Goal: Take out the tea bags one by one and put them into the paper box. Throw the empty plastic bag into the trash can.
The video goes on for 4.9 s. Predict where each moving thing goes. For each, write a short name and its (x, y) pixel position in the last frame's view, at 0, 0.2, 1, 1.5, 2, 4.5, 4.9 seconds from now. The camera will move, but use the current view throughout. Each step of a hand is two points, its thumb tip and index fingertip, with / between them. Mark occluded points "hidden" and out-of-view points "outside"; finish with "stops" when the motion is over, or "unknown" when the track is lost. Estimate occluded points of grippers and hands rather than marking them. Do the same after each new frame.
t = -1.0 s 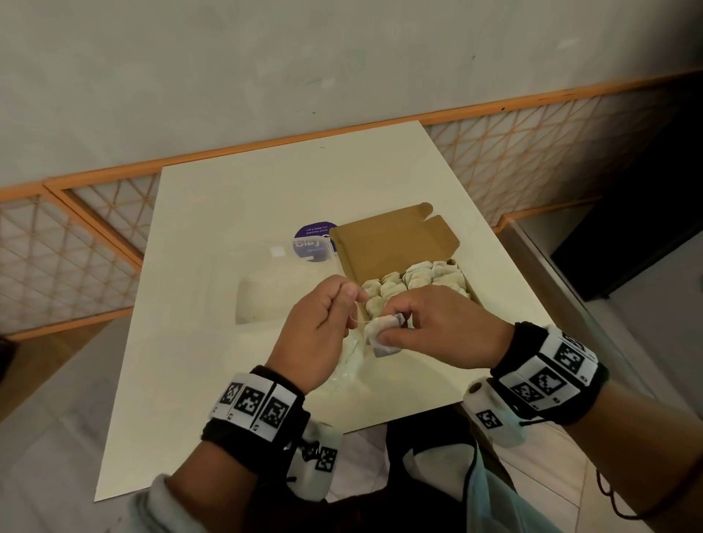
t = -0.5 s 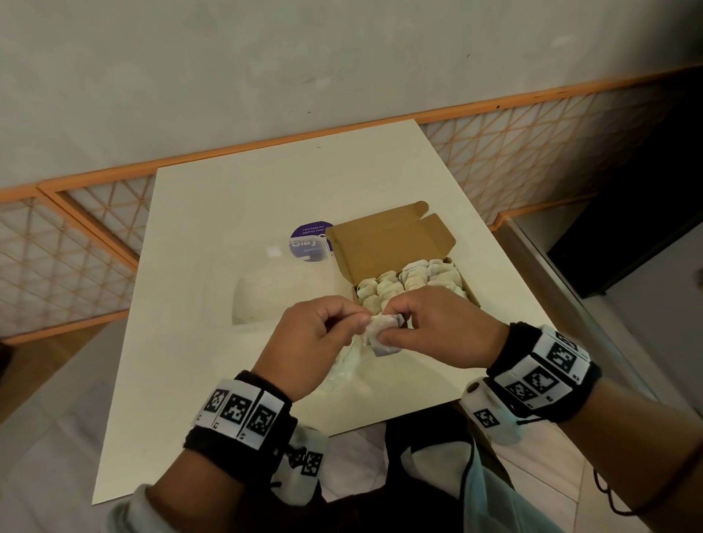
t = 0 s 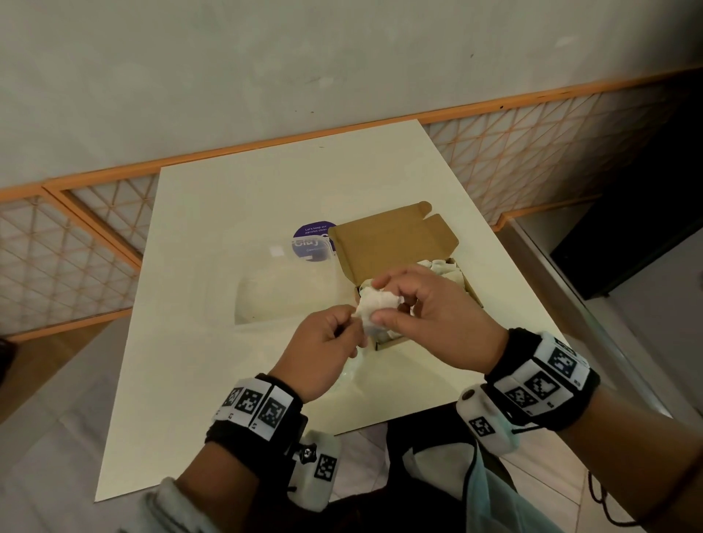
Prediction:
white tea bag: (377, 309) (378, 295) (367, 321) (360, 319) (360, 319) hidden hidden
white tea bag: hidden hidden (329, 352) hidden hidden (384, 324) (382, 322)
clear plastic bag: (353, 368) (353, 368) (353, 368) (293, 366) (292, 374) hidden hidden
left hand: (359, 326)/(362, 343) (367, 328)/(365, 345) (310, 364)/(310, 354) (311, 371)/(305, 356) (300, 375)/(300, 359) (379, 313)/(371, 314) (380, 315)/(369, 321)
right hand: (375, 316)/(385, 316) (379, 303)/(392, 301) (374, 317)/(376, 316) (320, 356)/(330, 348) (324, 347)/(325, 351) unknown

